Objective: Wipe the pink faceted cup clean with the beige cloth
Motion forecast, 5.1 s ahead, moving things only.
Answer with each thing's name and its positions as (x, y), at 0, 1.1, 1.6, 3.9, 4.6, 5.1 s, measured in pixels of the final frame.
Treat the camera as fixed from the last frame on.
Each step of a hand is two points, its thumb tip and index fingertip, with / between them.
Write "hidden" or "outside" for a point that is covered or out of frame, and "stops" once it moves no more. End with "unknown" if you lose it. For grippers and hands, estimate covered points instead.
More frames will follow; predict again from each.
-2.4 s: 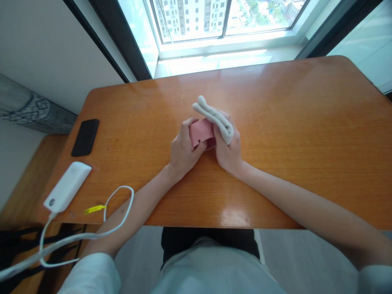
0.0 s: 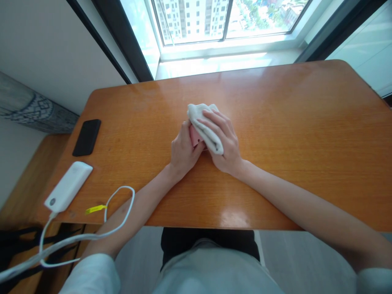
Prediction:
beige cloth: (205, 127) (219, 120) (214, 123) (213, 123) (216, 122) hidden
left hand: (206, 136)/(195, 122) (200, 133)/(191, 120) (201, 133)/(196, 122) (194, 133)/(194, 123) stops
right hand: (209, 138)/(198, 121) (216, 123)/(203, 111) (212, 132)/(212, 108) (210, 132)/(199, 113) (211, 135)/(200, 113) unknown

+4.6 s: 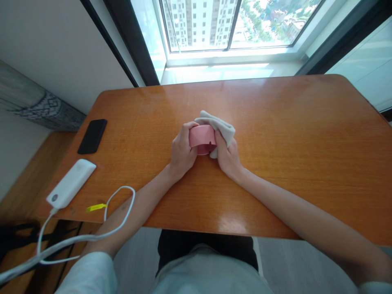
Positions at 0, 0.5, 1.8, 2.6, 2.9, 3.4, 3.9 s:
pink faceted cup: (202, 140) (202, 140) (202, 140) (202, 139) (197, 137) (194, 138) (198, 135)
beige cloth: (220, 128) hidden (219, 130) (221, 129) (214, 130) (206, 137) hidden
left hand: (199, 137)/(197, 128) (199, 136)/(198, 128) (199, 138)/(197, 128) (199, 137)/(197, 128) (194, 135)/(193, 127) (204, 139)/(201, 128) (193, 131)/(193, 127)

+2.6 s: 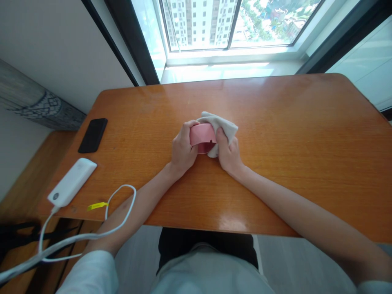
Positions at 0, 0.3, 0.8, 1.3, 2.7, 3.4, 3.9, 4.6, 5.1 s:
pink faceted cup: (203, 138) (197, 136) (195, 137) (199, 133) (198, 139) (204, 139) stops
beige cloth: (221, 127) (215, 128) (206, 135) hidden (210, 134) (223, 128) stops
left hand: (199, 136)/(198, 126) (194, 133)/(193, 126) (205, 138)/(201, 126) (194, 130)/(193, 125) (199, 135)/(199, 130) stops
right hand: (216, 132)/(205, 124) (209, 138)/(202, 119) (207, 146)/(201, 125) unknown

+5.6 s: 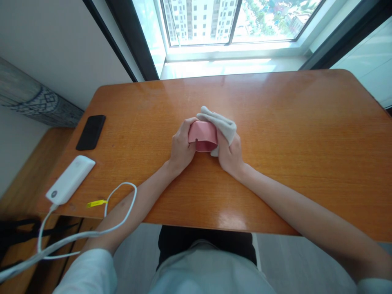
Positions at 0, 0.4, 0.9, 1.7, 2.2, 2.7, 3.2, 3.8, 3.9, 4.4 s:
pink faceted cup: (203, 136) (203, 135) (194, 136) (203, 135) (199, 134) (191, 137) (195, 134) (202, 137) stops
beige cloth: (220, 124) (221, 125) (207, 132) (222, 125) (212, 131) (202, 135) (208, 129) (217, 130) (217, 130) (222, 127)
right hand: (217, 135)/(204, 119) (217, 134)/(205, 118) (208, 146)/(198, 126) (221, 125)/(206, 122) (211, 138)/(210, 114) (201, 148)/(197, 123) (204, 145)/(203, 118) (216, 141)/(207, 119) (215, 143)/(207, 121) (222, 134)/(209, 120)

